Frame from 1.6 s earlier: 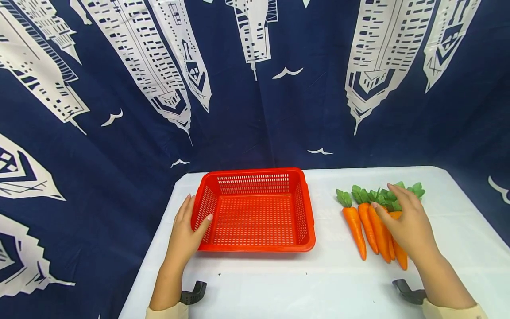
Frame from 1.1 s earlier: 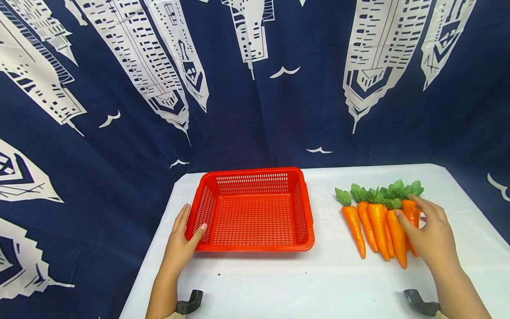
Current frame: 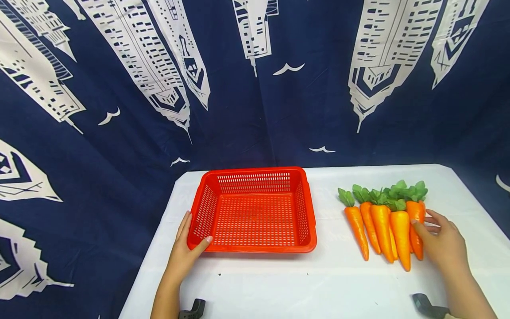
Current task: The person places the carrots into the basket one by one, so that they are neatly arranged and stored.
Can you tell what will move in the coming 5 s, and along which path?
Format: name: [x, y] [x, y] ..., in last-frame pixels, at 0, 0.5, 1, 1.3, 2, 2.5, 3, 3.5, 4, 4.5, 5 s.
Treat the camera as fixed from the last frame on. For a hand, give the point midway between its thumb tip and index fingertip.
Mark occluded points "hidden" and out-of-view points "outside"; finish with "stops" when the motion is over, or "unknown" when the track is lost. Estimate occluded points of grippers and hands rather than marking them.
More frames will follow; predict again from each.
red plastic basket: [254, 211] [256, 212] [259, 214] [261, 216] [266, 219] [267, 221] [270, 222] stops
orange carrot with green leaves: [415, 222] [418, 223] [422, 213] [414, 207] [375, 195] [347, 189] [322, 188] [292, 189] [274, 201] [272, 216] [276, 226]
right hand: [429, 215] [432, 215] [438, 206] [427, 198] [384, 184] [354, 173] [327, 173] [296, 175] [276, 188] [274, 203] [275, 215]

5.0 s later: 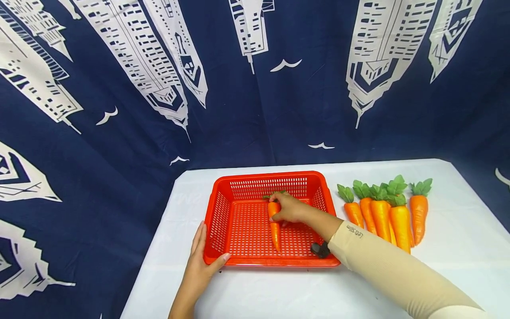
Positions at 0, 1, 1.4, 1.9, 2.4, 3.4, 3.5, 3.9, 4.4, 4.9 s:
right hand: [275, 212] [277, 189] [290, 178] [309, 174] [336, 173] [355, 194] [356, 195] [355, 199] [350, 208] [353, 210]

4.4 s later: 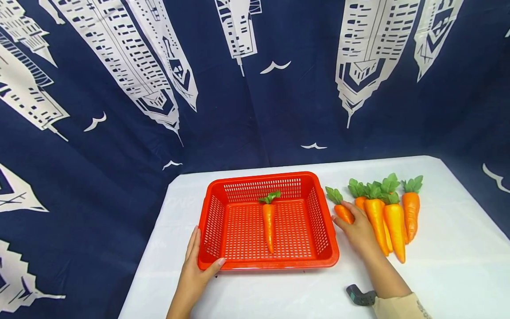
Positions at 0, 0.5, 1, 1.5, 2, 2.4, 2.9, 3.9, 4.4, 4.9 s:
orange carrot with green leaves: [348, 221] [348, 221] [345, 221] [345, 214] [343, 200] [332, 191] [313, 185] [283, 197] [278, 203] [278, 217]
right hand: [343, 208] [347, 209] [349, 206] [350, 197] [350, 183] [338, 174] [317, 169] [283, 180] [282, 189] [280, 204]

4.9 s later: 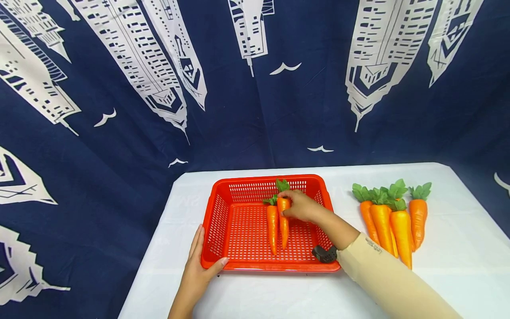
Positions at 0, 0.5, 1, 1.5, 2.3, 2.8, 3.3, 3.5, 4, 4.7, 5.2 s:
orange carrot with green leaves: [284, 219] [281, 226] stops
right hand: [285, 206] [283, 212] [281, 215] [284, 201] [289, 181] [308, 175] [337, 173] [349, 175] [374, 184] [388, 198] [378, 211]

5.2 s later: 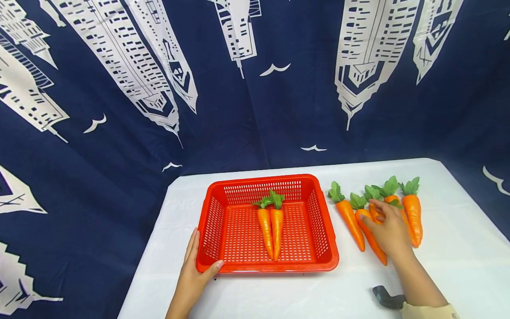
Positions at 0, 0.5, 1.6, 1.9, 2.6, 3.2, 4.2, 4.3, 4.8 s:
orange carrot with green leaves: [370, 231] [364, 227] [364, 221] [363, 220] [345, 203] [311, 190] [271, 204] [271, 208] [272, 218]
right hand: [371, 208] [363, 214] [365, 205] [364, 201] [348, 178] [314, 171] [273, 190] [273, 193] [273, 203]

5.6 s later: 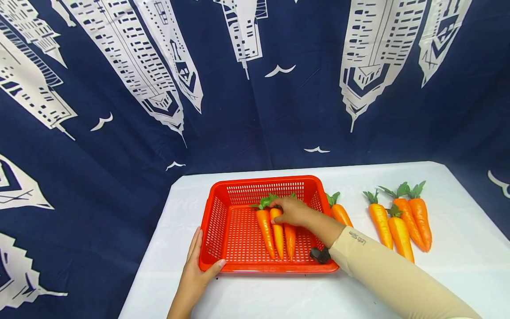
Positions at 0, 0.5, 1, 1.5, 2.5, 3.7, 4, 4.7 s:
orange carrot with green leaves: [341, 215] [341, 215] [341, 215] [341, 215] [341, 215] [345, 225] stops
right hand: [277, 215] [277, 212] [275, 197] [278, 185] [329, 175] [341, 205] stops

